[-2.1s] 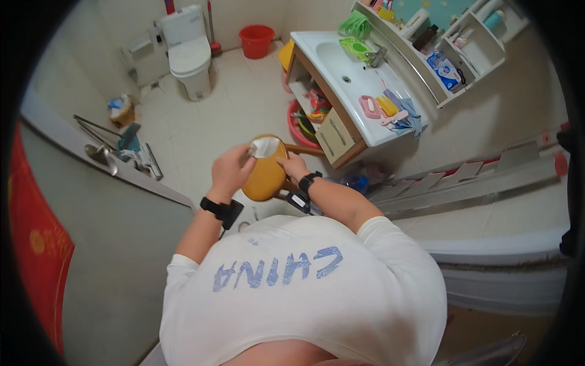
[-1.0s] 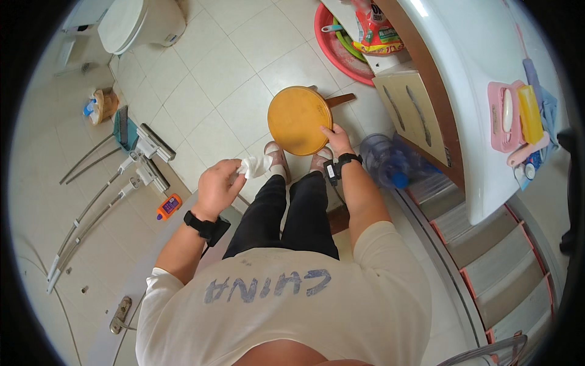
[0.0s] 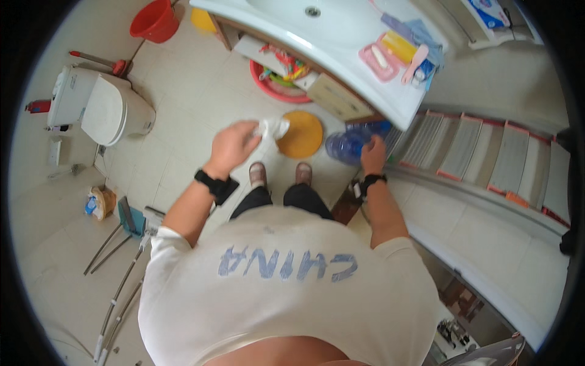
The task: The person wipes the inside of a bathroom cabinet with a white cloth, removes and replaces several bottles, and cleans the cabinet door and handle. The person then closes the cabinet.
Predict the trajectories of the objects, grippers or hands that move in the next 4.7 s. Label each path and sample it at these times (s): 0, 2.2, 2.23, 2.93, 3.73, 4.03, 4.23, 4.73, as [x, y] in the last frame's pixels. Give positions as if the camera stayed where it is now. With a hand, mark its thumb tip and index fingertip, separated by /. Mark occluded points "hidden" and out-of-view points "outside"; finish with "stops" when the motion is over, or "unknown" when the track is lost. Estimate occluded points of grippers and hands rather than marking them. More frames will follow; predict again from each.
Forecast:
white cloth: [273, 129] [319, 43] [317, 38] [318, 50] [328, 58] [382, 35] [417, 10] hidden
left hand: [258, 137]/[257, 125] [306, 45]/[303, 35] [305, 43]/[302, 33] [307, 53]/[307, 50] [314, 56]/[317, 57] [362, 29]/[366, 29] [397, 1]/outside unknown
right hand: [367, 143]/[373, 135] [396, 104]/[413, 103] [396, 105]/[413, 103] [396, 123]/[411, 119] [392, 133]/[408, 122] [403, 97]/[408, 86] [412, 50]/[410, 43] unknown

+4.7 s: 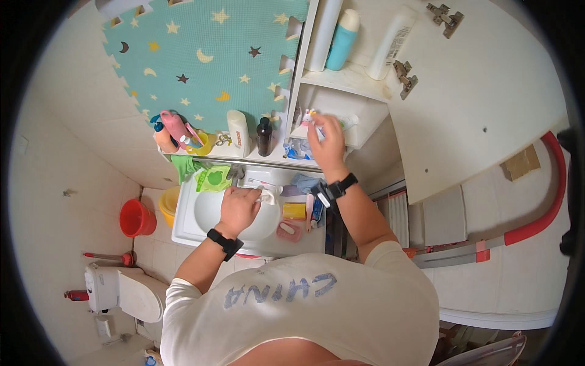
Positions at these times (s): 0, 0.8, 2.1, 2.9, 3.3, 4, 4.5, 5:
white cloth: [267, 197] [256, 191] [260, 197] [266, 210] [262, 209] [257, 184] [250, 171] [244, 171]
white bottle with blue lettering and small teal bottle: [333, 38] [337, 21] [351, 37] [344, 159] [308, 170] [280, 155] stops
white bottle with orange lettering: [239, 134] [239, 134] [239, 134] [239, 134] [239, 134] [239, 134] [232, 133] [220, 133]
left hand: [257, 202]/[260, 193] [245, 198]/[246, 190] [248, 205]/[250, 195] [254, 216]/[257, 207] [253, 215]/[252, 208] [247, 184]/[248, 181] [240, 171]/[241, 169] [236, 175]/[237, 169]
right hand: [311, 126]/[315, 117] [315, 46]/[361, 27] [330, 60]/[389, 42] [328, 178]/[362, 154] [302, 193]/[326, 160] [275, 175]/[296, 146] stops

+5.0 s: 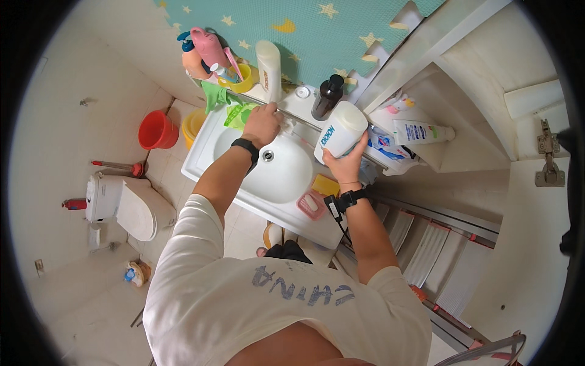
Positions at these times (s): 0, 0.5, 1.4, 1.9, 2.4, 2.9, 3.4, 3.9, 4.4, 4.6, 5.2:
white cloth: [286, 125] [287, 123] hidden hidden hidden hidden hidden hidden [331, 145] [356, 138] [324, 133]
white bottle with blue lettering and small teal bottle: [342, 131] [345, 132] [337, 132] [334, 127] [329, 114] [331, 105] [335, 99] [338, 106] stops
dark brown bottle: [327, 97] [327, 97] [320, 92] [305, 88] stops
left hand: [275, 128]/[278, 119] [278, 126]/[281, 116] [325, 115]/[307, 97] [314, 112]/[294, 96] [315, 151]/[306, 129] [319, 135]/[305, 113] [324, 134]/[308, 106] [319, 134]/[309, 109] [327, 146]/[327, 123] [343, 142]/[347, 119] [312, 132]/[314, 108]
right hand: [325, 151]/[362, 126] [327, 153]/[364, 127] [324, 152]/[363, 128] [321, 150]/[360, 124] [312, 137]/[352, 116] [314, 131]/[351, 112] [327, 136]/[349, 120] [331, 143]/[352, 120] [365, 138]/[377, 117] [369, 137]/[377, 114] [443, 17]/[450, 14]

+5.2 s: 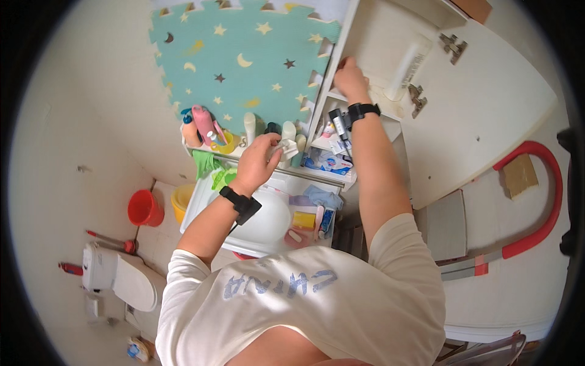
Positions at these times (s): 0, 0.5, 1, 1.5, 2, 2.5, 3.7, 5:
white cloth: [287, 149] [282, 157] [278, 165] [288, 168] [285, 170] [278, 178] [351, 177] [380, 101]
cream bottle with printed label: [408, 68] [408, 68] [408, 68] [408, 68] [408, 68] [408, 68] [408, 68] [286, 107]
left hand: [281, 150]/[279, 137] [275, 160]/[273, 147] [272, 167]/[269, 153] [281, 169]/[279, 156] [278, 171]/[277, 159] [272, 180]/[270, 170] [392, 86]/[380, 66] [289, 137]/[278, 123]
right hand: [335, 68]/[341, 63] [341, 71]/[340, 64] [347, 73]/[345, 73] [343, 89]/[343, 84] [337, 121]/[340, 118] [319, 142]/[320, 140] [359, 182]/[363, 168] [357, 103]/[372, 99]

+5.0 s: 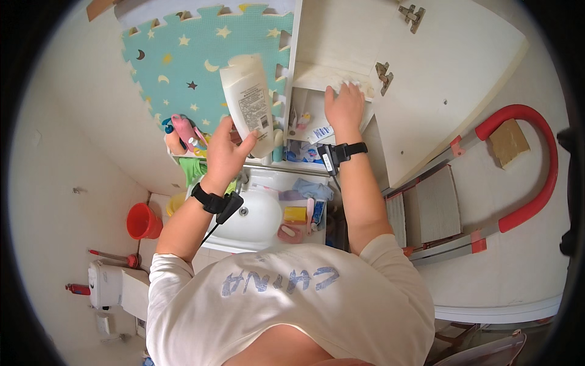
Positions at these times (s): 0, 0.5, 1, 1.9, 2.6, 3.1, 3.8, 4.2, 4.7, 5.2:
white cloth: [350, 85] [352, 85] [330, 78] [307, 74] [339, 67] [306, 64] [304, 69] [303, 72] [303, 61] [347, 69]
cream bottle with printed label: [249, 103] [255, 106] [260, 111] [260, 115] [246, 119] [243, 120] [247, 128] [261, 119] [257, 114] [246, 123]
left hand: [256, 132]/[246, 120] [260, 135]/[250, 122] [264, 140]/[255, 129] [263, 142]/[255, 128] [252, 147]/[244, 134] [249, 148]/[241, 134] [253, 153]/[245, 141] [264, 147]/[257, 132] [263, 142]/[254, 130] [253, 149]/[245, 137]
right hand: [326, 90]/[342, 84] [328, 94]/[341, 85] [314, 93]/[320, 82] [302, 90]/[299, 82] [329, 77]/[330, 75] [308, 72]/[306, 72] [309, 82]/[298, 76] [305, 98]/[299, 84] [305, 71]/[302, 74] [332, 76]/[338, 75]

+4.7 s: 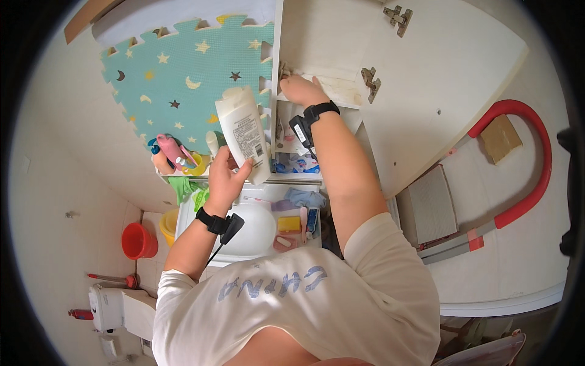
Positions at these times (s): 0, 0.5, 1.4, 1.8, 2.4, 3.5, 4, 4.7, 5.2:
white cloth: [286, 70] [332, 75] [327, 83] [321, 90] [332, 138] [295, 186] [291, 184] [286, 163] [305, 83]
cream bottle with printed label: [243, 133] [232, 143] [243, 135] [275, 89] [290, 111] [202, 172] [199, 156] [202, 152] [201, 149]
left hand: [251, 160]/[242, 148] [241, 168]/[233, 156] [248, 162]/[240, 147] [274, 124]/[259, 113] [289, 138]/[279, 125] [213, 188]/[204, 189] [210, 170]/[203, 170] [212, 172]/[199, 162] [242, 156]/[242, 140]
right hand: [289, 82]/[286, 84] [316, 84]/[322, 82] [314, 98]/[320, 89] [317, 104]/[319, 94] [347, 159]/[337, 139] [306, 194]/[298, 184] [305, 196]/[296, 188] [303, 190]/[294, 172] [298, 115]/[304, 92]

